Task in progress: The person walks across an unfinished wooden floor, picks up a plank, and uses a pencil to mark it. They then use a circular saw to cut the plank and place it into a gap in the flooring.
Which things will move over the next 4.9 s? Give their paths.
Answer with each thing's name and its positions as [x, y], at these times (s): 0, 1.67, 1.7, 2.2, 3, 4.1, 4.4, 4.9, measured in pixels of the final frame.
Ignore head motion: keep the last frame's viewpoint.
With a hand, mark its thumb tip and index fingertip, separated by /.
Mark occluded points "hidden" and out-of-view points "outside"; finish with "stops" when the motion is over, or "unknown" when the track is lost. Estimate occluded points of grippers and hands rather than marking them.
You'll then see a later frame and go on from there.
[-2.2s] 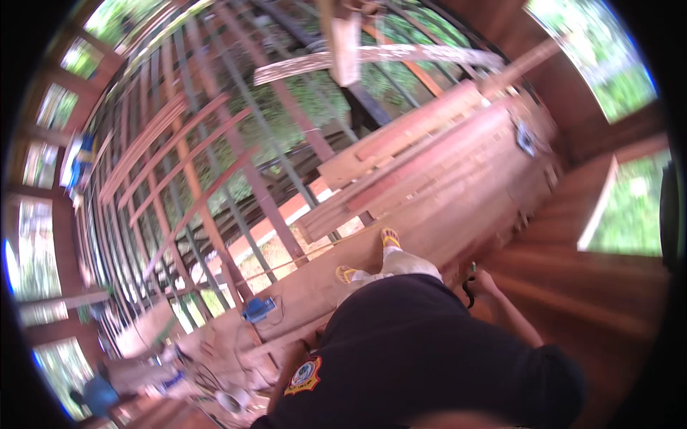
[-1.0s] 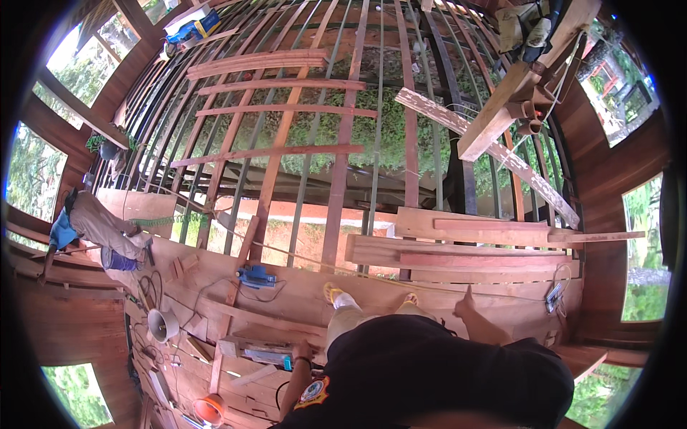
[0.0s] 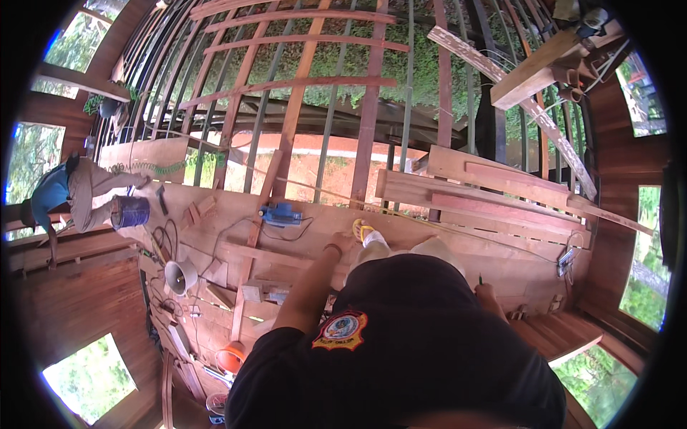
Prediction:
green pencil: [480, 280] [460, 126] [458, 122] [448, 74] [436, 13] outside hidden hidden
left hand: [352, 242]/[350, 244] [292, 148]/[292, 150] [293, 146]/[293, 148] [309, 47]/[312, 50] [319, 6]/[317, 8] outside outside outside
right hand: [476, 288]/[474, 290] [455, 130]/[454, 136] [452, 126]/[452, 132] [444, 77]/[443, 80] [432, 13]/[432, 17] outside outside outside

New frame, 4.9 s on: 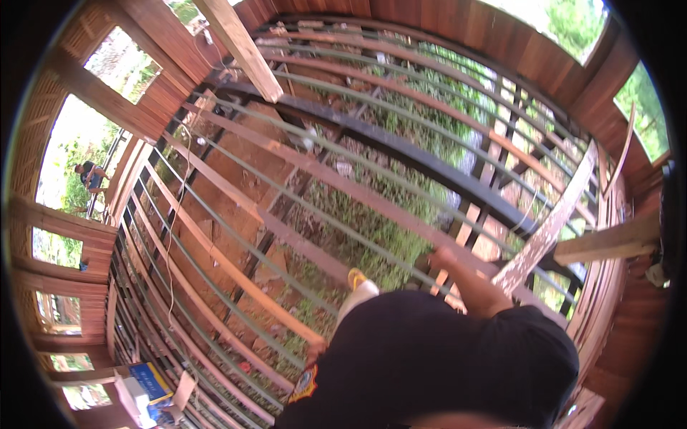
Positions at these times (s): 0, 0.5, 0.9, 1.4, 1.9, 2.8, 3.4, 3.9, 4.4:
green pencil: hidden hidden [462, 149] [434, 84] [433, 57] [430, 29] outside outside [411, 8]
left hand: [324, 337]/[329, 343] [300, 191]/[304, 192] [329, 146]/[330, 149] [321, 105]/[321, 108] [356, 31]/[358, 34] [359, 16]/[360, 17] outside outside outside
right hand: [429, 257]/[432, 257] [444, 274]/[441, 285] [462, 151]/[460, 157] [432, 87]/[431, 90] [436, 121]/[438, 123] [431, 29]/[432, 32] outside outside [408, 7]/[407, 7]

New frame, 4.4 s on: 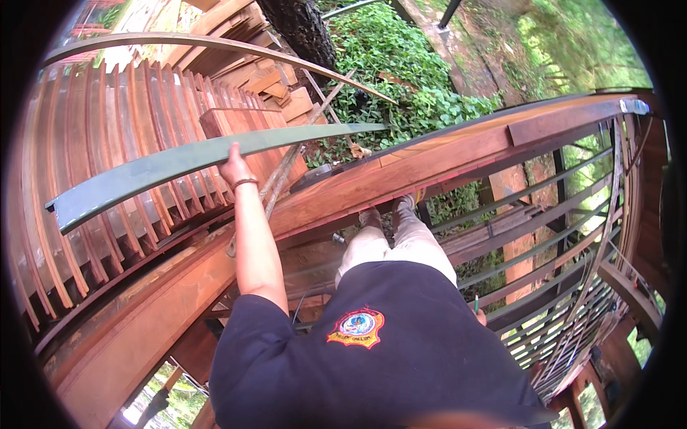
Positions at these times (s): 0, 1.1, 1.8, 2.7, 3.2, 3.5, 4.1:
green pencil: [477, 305] [442, 288] [412, 290] [386, 318] [372, 331] [293, 251] [350, 387]
left hand: [233, 141]/[225, 140] [306, 103]/[294, 99] [372, 98]/[365, 92] [497, 241]/[495, 234] [474, 274]/[473, 268] [474, 271]/[472, 267] [435, 293]/[437, 291]
right hand: [472, 310]/[473, 314] [436, 293]/[435, 291] [403, 293]/[402, 291] [343, 310]/[339, 305] [372, 329]/[369, 324] [294, 249]/[291, 244] [352, 387]/[350, 382]

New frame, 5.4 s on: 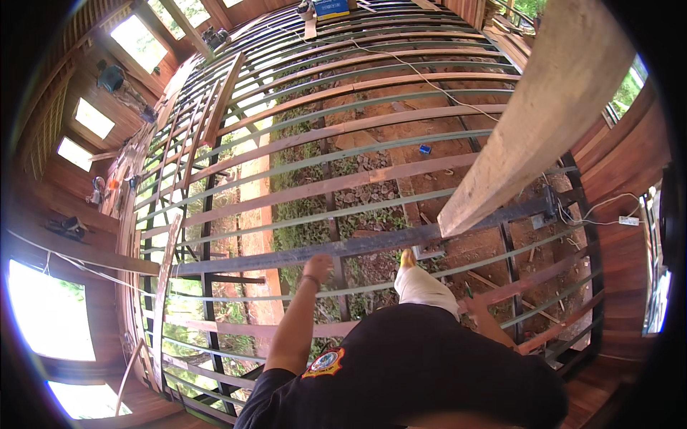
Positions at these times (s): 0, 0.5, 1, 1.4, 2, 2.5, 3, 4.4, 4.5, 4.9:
green pencil: [464, 274] [446, 197] [444, 127] [440, 86] [432, 44] [417, 41] hidden hidden hidden outside
left hand: [329, 265]/[331, 261] [332, 248]/[333, 248] [333, 180]/[335, 180] [357, 75]/[358, 79] [345, 85]/[343, 88] [333, 46]/[333, 48] [351, 7]/[357, 9] outside/[358, 1] [358, 2]/[359, 3] outside
right hand: [459, 299]/[461, 301] [444, 200]/[443, 206] [457, 147]/[451, 153] [449, 136]/[449, 137] [432, 46]/[431, 48] [415, 42]/[415, 43] [419, 33]/[419, 34] [412, 5]/[412, 6] [413, 7]/[413, 8] outside

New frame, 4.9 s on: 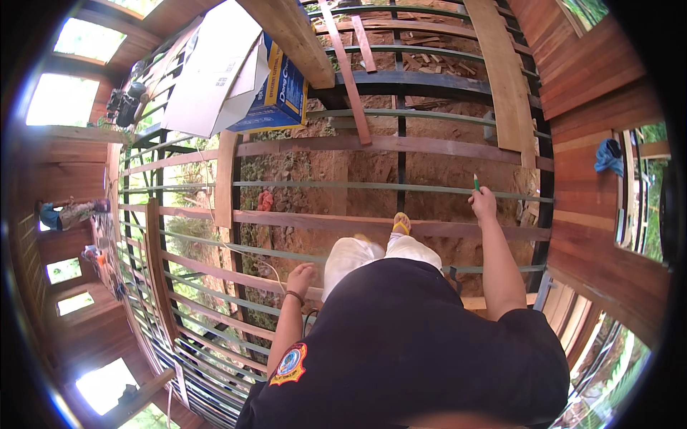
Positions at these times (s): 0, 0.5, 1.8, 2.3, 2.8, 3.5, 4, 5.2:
green pencil: [477, 183] [442, 211] [363, 128] [377, 128] [376, 158] [373, 96] [294, 162] [424, 138]
long narrow reddish wooden plank: [345, 69] [345, 69] [355, 94] [355, 69] [355, 69] [355, 69] [355, 69] [357, 77]
left hand: [309, 267]/[313, 264] [306, 288]/[308, 287] [394, 230]/[383, 232] [390, 228]/[380, 228] [396, 227]/[388, 232] [356, 243]/[359, 242] [363, 307]/[366, 306] [378, 138]/[361, 134]
right hand: [474, 191]/[471, 197] [443, 218]/[447, 220] [360, 134]/[371, 128] [374, 134]/[375, 137] [380, 159]/[384, 160] [379, 102]/[384, 102] [298, 169]/[303, 164] [422, 140]/[425, 136]

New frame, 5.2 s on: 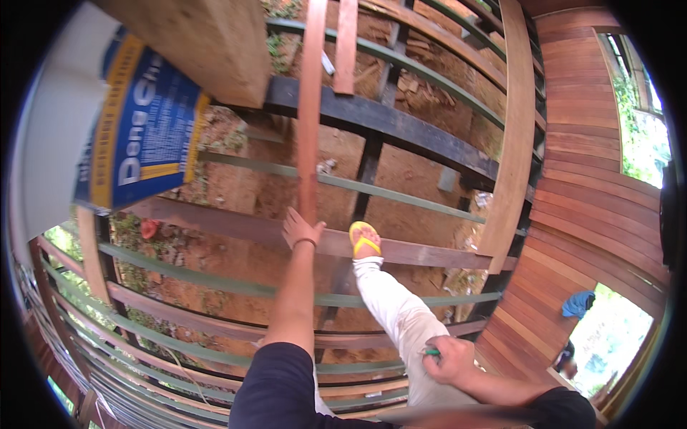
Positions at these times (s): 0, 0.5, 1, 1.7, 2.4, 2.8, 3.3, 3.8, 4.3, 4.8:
green pencil: [430, 352] [415, 338] [459, 328] [474, 319] [486, 322] [482, 320] [482, 318] [503, 324] [508, 326] [513, 308]
long narrow reddish wooden plank: [310, 97] [336, 30] hidden hidden hidden hidden hidden hidden hidden hidden
left hand: [320, 227]/[290, 211] [348, 260]/[323, 234] unknown
right hand: [427, 354]/[431, 345] [416, 345]/[422, 339] [456, 340]/[454, 336] [469, 329]/[466, 328] [480, 332]/[478, 332] [475, 331]/[474, 332] [476, 328]/[475, 330] [493, 333]/[491, 335] [498, 335]/[496, 337] [499, 318]/[495, 320]

